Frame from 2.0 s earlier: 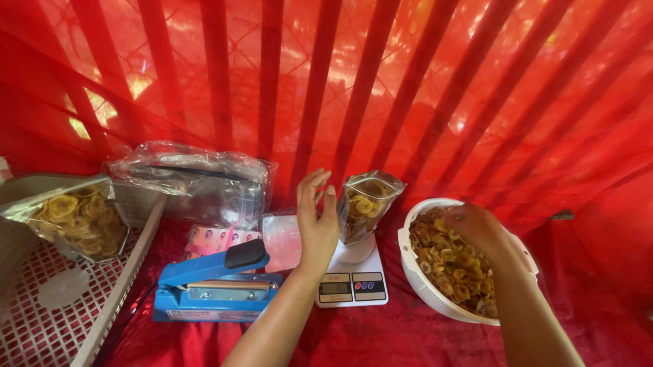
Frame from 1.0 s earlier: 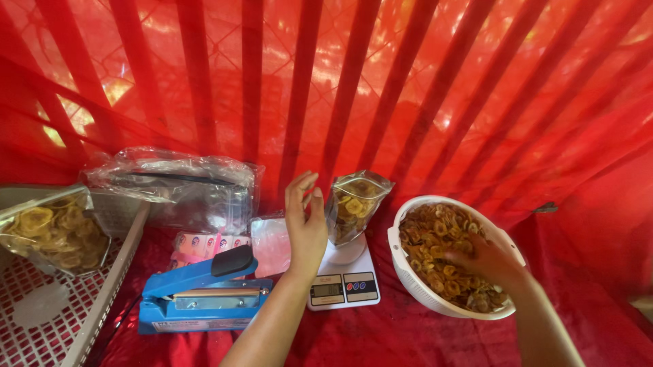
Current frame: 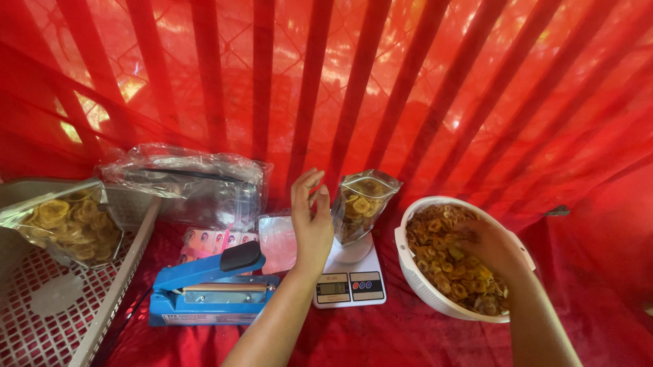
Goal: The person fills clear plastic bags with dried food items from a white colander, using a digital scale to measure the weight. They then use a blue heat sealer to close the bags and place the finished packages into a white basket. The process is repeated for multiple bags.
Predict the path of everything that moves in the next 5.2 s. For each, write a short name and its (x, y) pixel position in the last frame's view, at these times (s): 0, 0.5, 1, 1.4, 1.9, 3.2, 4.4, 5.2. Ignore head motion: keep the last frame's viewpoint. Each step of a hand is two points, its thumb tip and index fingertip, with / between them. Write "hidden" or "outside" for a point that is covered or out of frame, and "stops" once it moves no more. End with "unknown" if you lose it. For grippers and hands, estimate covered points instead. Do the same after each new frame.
right hand: (460, 245)/(460, 231) (462, 256)/(458, 243) (467, 223)/(466, 223) (428, 174)/(428, 164) (464, 245)/(472, 223) (468, 250)/(456, 235) (426, 164)/(427, 159) (444, 259)/(468, 232)

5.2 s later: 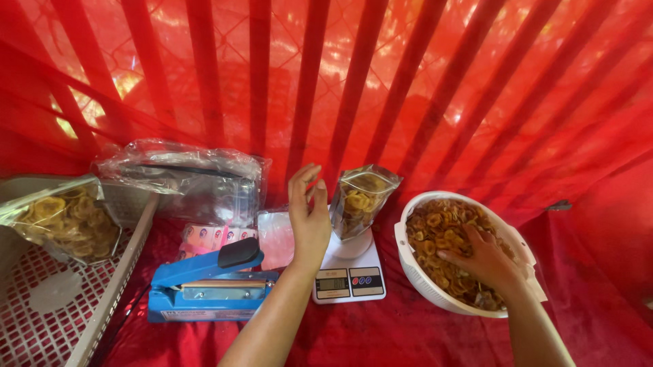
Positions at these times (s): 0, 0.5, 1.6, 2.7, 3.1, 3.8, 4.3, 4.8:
right hand: (442, 252)/(466, 225) (492, 223)/(487, 216) (461, 221)/(457, 211) (426, 165)/(423, 160) (448, 201)/(446, 190) (470, 238)/(469, 227) (447, 244)/(446, 218) (465, 211)/(465, 215)

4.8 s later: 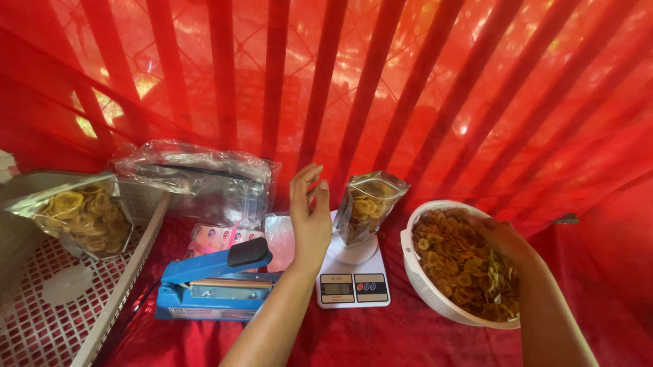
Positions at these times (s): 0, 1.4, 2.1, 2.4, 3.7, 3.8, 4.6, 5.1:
left hand: (324, 184)/(322, 168) (319, 181)/(315, 166) (319, 182)/(316, 164) (321, 183)/(317, 165) (322, 183)/(320, 167) (327, 184)/(323, 167) (403, 238)/(408, 226) (409, 246)/(412, 228)
right hand: (472, 220)/(472, 225) (487, 226)/(480, 220) (486, 234)/(476, 223) (487, 232)/(481, 223) (481, 236)/(476, 229) (482, 233)/(477, 227) (414, 230)/(408, 217) (415, 236)/(409, 220)

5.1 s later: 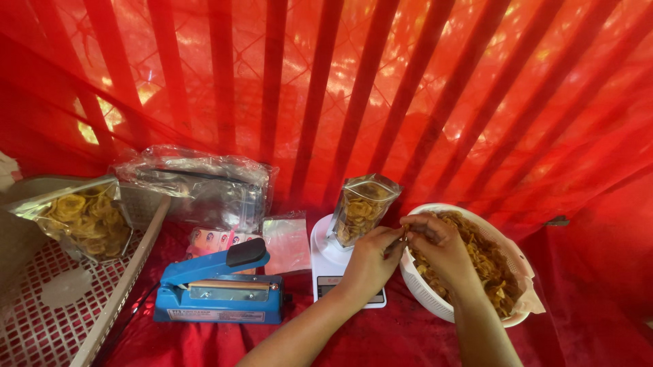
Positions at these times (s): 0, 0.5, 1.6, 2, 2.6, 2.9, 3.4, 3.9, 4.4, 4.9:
left hand: (402, 245)/(405, 228) (393, 239)/(398, 228) (336, 194)/(328, 178) (336, 193)/(328, 178) (336, 194)/(328, 178) (333, 192)/(326, 178) (333, 194)/(327, 178) stops
right hand: (409, 237)/(402, 222) (447, 238)/(443, 218) (442, 270)/(458, 229) (470, 245)/(469, 228) (459, 271)/(454, 257) (481, 256)/(480, 246) (473, 250)/(477, 246) (410, 177)/(409, 170) (447, 269)/(449, 239) (488, 227)/(484, 221)

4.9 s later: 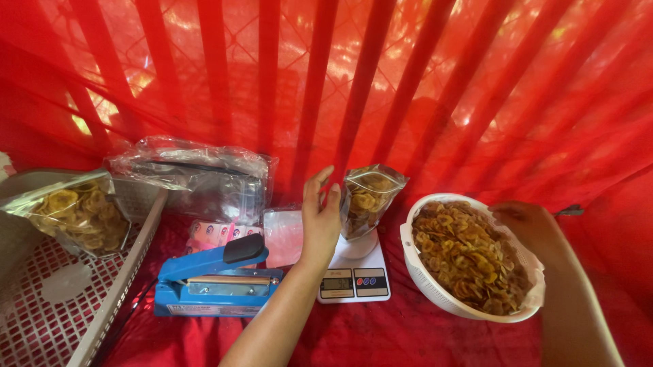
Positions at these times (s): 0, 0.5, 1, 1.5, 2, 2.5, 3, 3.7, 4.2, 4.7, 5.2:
right hand: (498, 219)/(494, 212) (484, 228)/(479, 221) (461, 221)/(462, 217) (467, 190)/(466, 185) (441, 183)/(442, 176) (459, 262)/(466, 226) (403, 172)/(400, 165) (385, 182)/(378, 179) (387, 178)/(383, 176) (394, 188)/(394, 187) (386, 176)/(383, 173)

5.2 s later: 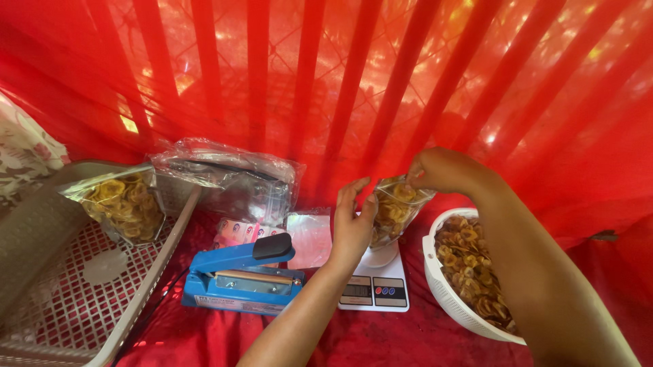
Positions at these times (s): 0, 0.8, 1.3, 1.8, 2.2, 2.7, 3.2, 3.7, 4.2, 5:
clear pouch of banana chips: (397, 210) (397, 210) (397, 210) (397, 210) (397, 210) (397, 210) (402, 219) (398, 222) (398, 228) (395, 235)
round golden banana chip: hidden (414, 180) (405, 199) (412, 215) (437, 236) hidden hidden hidden hidden hidden
left hand: (373, 197)/(369, 181) (393, 207)/(378, 182) (404, 217)/(408, 206) (410, 222)/(414, 232) (434, 243)/(431, 255) (397, 204)/(368, 161) (403, 187)/(400, 184) (397, 194)/(398, 189) (400, 201)/(399, 198) (392, 195)/(389, 197)
right hand: (415, 186)/(412, 182) (431, 182)/(431, 176) (423, 202)/(420, 192) (451, 210)/(450, 206) (442, 245)/(436, 230) (425, 212)/(429, 187) (424, 192)/(420, 184) (418, 194)/(413, 189) (414, 203)/(413, 195) (417, 194)/(409, 193)

